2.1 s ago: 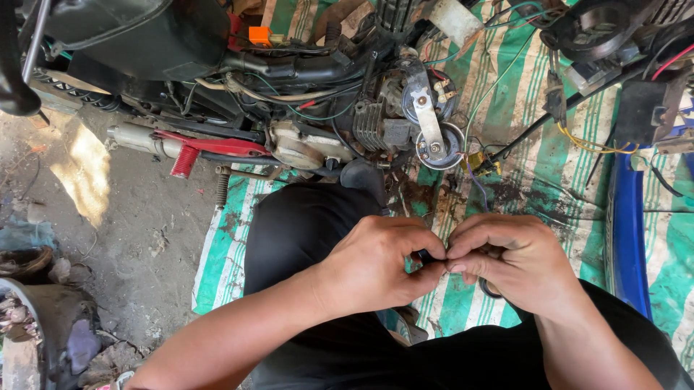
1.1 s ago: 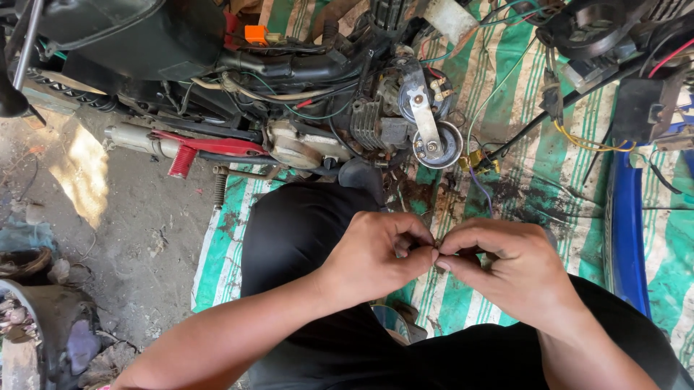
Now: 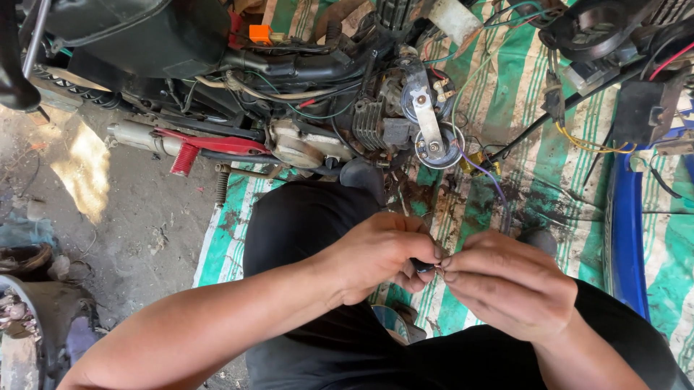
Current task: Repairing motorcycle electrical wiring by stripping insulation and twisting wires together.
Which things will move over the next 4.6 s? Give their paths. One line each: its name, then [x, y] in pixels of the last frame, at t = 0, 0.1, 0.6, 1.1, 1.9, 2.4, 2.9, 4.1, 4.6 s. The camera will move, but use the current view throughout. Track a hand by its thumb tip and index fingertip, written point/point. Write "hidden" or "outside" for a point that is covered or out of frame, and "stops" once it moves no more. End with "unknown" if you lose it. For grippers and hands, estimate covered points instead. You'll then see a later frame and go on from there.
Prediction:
purple wire: [503, 200] [505, 200] [518, 203] [528, 206] [516, 201] [488, 202] [488, 205] [481, 203] [480, 202]
left hand: [436, 253]/[435, 261] [432, 253]/[438, 261] [430, 270]/[448, 254] [435, 268]/[444, 252] [424, 261]/[412, 264] [445, 259]/[462, 243] [441, 250]/[441, 242] [423, 260]/[432, 234] [423, 258]/[427, 253]
right hand: [441, 280]/[448, 279] [441, 286]/[447, 283] [450, 264]/[462, 270] [450, 282]/[456, 278] [446, 278]/[451, 275] [469, 257]/[475, 257] [459, 262]/[461, 256] [452, 257]/[447, 252] [450, 263]/[446, 254]

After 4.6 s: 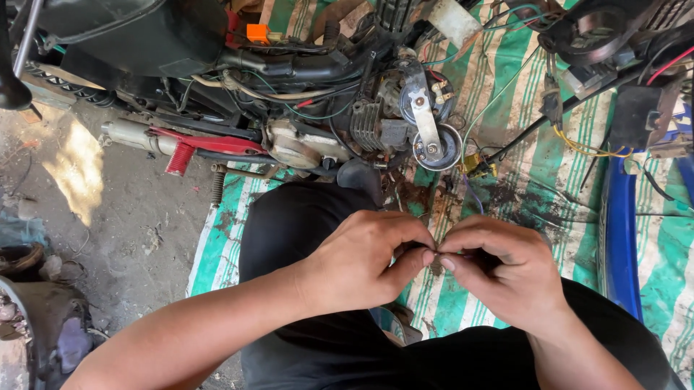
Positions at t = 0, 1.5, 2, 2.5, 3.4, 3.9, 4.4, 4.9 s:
purple wire: [478, 203] [481, 192] [469, 203] [501, 201] [494, 203] [506, 199] [493, 200] [490, 202]
left hand: [422, 258]/[426, 253] [407, 258]/[411, 259] [417, 269]/[419, 259] [414, 267]/[410, 272] [415, 259]/[421, 243] [402, 210]/[392, 261] [405, 269]/[398, 275] [401, 271]/[401, 259]
right hand: [448, 264]/[444, 254] [436, 280]/[428, 255] [442, 272]/[440, 266] [433, 277]/[437, 266] [441, 273]/[439, 264] [423, 272]/[422, 260] [426, 280]/[421, 272] [425, 277]/[422, 269]

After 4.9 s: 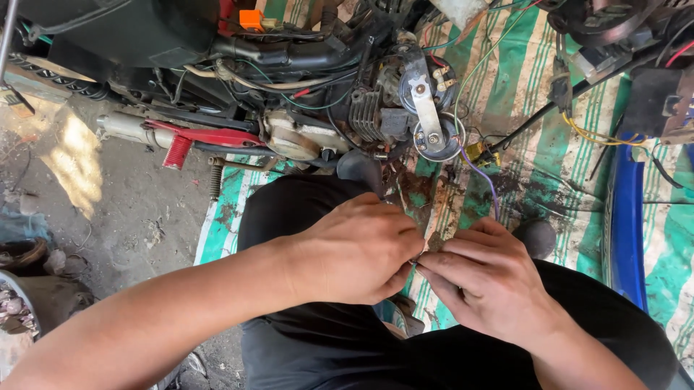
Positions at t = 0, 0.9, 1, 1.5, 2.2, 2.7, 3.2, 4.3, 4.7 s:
purple wire: [492, 193] [491, 193] [483, 194] [526, 191] [476, 190] [447, 198] [462, 198] [453, 235] [518, 200]
small black connector: hidden hidden hidden [414, 220] [415, 236] [427, 229] hidden [421, 225] [437, 248]
left hand: [401, 264]/[400, 252] [413, 240]/[419, 240] [413, 240]/[415, 244] [413, 244]/[419, 227] [419, 254]/[417, 238] [424, 233]/[420, 232] [421, 250]/[445, 231] [414, 232]/[422, 233] [429, 256]/[441, 253]
right hand: [426, 270]/[422, 262] [437, 255]/[435, 249] [434, 255]/[434, 255] [432, 239]/[437, 233] [437, 261]/[435, 257] [450, 243]/[441, 258] [449, 246]/[446, 261] [457, 246]/[450, 210] [442, 249]/[457, 243]

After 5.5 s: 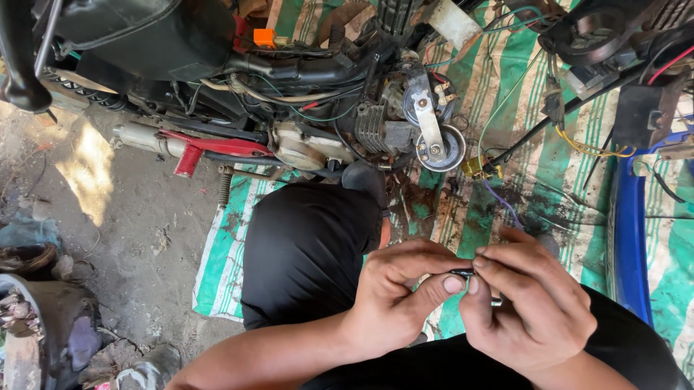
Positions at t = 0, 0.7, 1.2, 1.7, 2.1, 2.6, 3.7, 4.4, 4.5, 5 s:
purple wire: [507, 207] [516, 213] [500, 209] [495, 191] [503, 221] [464, 224] [399, 184] [433, 192] [440, 191] [432, 198]
small black connector: [462, 272] [462, 259] [462, 269] [462, 273] [452, 262] [412, 260] [397, 243] [414, 251] [419, 251] [402, 246]
orange-handled wire stripper: hidden hidden hidden hidden hidden hidden [587, 352] [510, 346] [493, 335] [473, 299]
left hand: [458, 285]/[467, 273] [459, 271]/[469, 262] [456, 280]/[466, 262] [454, 278]/[466, 264] [446, 270]/[462, 260] [418, 269]/[419, 260] [387, 246]/[404, 239] [408, 249]/[423, 231] [411, 246]/[431, 228] [411, 252]/[415, 254]
right hand: [472, 269]/[479, 263] [474, 259]/[488, 253] [470, 275]/[484, 263] [481, 278]/[485, 270] [483, 280]/[490, 240] [475, 257]/[495, 191] outside/[594, 345] outside/[480, 326] [481, 387]/[461, 310] [473, 325]/[470, 261]

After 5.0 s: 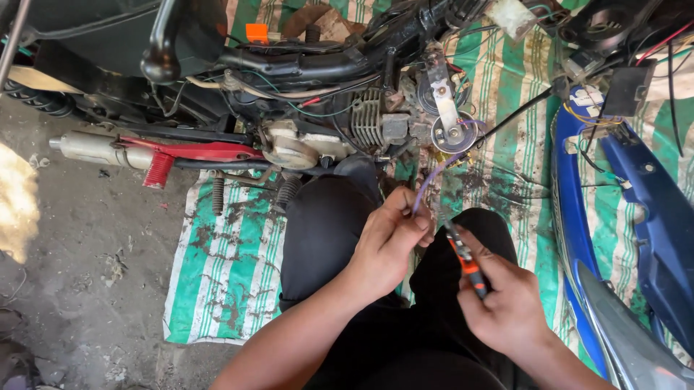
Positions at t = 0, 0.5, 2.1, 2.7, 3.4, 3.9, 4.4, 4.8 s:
purple wire: [436, 171] [413, 151] [456, 165] [441, 163] [457, 167] [461, 167] [469, 168] [472, 171]
small black connector: [412, 219] [403, 222] [429, 236] [430, 241] [434, 252] stops
orange-handled wire stripper: [467, 263] [448, 232] [441, 351] [480, 336] [482, 298] [484, 302] stops
left hand: [422, 223]/[424, 225] [431, 226]/[406, 219] [438, 257]/[449, 222] [429, 258]/[441, 230] [427, 266]/[444, 230] [428, 272]/[447, 234] [432, 278]/[452, 238] [432, 279]/[453, 239]
right hand: [470, 287]/[462, 229] [453, 256]/[470, 204] [420, 358]/[408, 339] [455, 326]/[449, 301] [525, 358]/[459, 289] [524, 355]/[460, 293] [488, 290]/[471, 317] [490, 285]/[472, 317]

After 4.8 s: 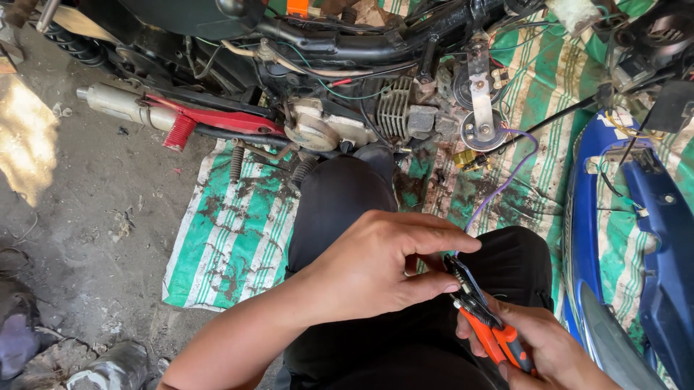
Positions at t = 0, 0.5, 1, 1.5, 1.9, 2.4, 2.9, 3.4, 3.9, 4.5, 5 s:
purple wire: [506, 182] [517, 183] [517, 186] [516, 186] [516, 189] [517, 190] [521, 193] [521, 196] [513, 198] [517, 203] [552, 197]
small black connector: [449, 261] [456, 264] [453, 266] [451, 273] [451, 274] [449, 279] [450, 283] [451, 282] [449, 282] [452, 285] [449, 270]
orange-handled wire stripper: [486, 319] [491, 319] [490, 322] [488, 325] [490, 328] [489, 330] [491, 333] [491, 338] stops
left hand: [444, 287]/[474, 249] [442, 290]/[478, 254] [448, 292]/[480, 256] [443, 294]/[479, 260] [444, 301]/[478, 263] [438, 304]/[478, 267] [438, 307]/[478, 272] [438, 305]/[478, 271] [438, 304]/[477, 269] [439, 307]/[483, 274] [439, 282]/[480, 260]
right hand: [491, 302]/[467, 332] [494, 321]/[464, 319] [498, 298]/[470, 324] [503, 305]/[467, 310] [499, 304]/[466, 308] [495, 302]/[468, 322] [496, 323]/[468, 322] [499, 306]/[468, 341] [500, 311]/[473, 346] [505, 318]/[482, 360] [502, 314]/[465, 340]

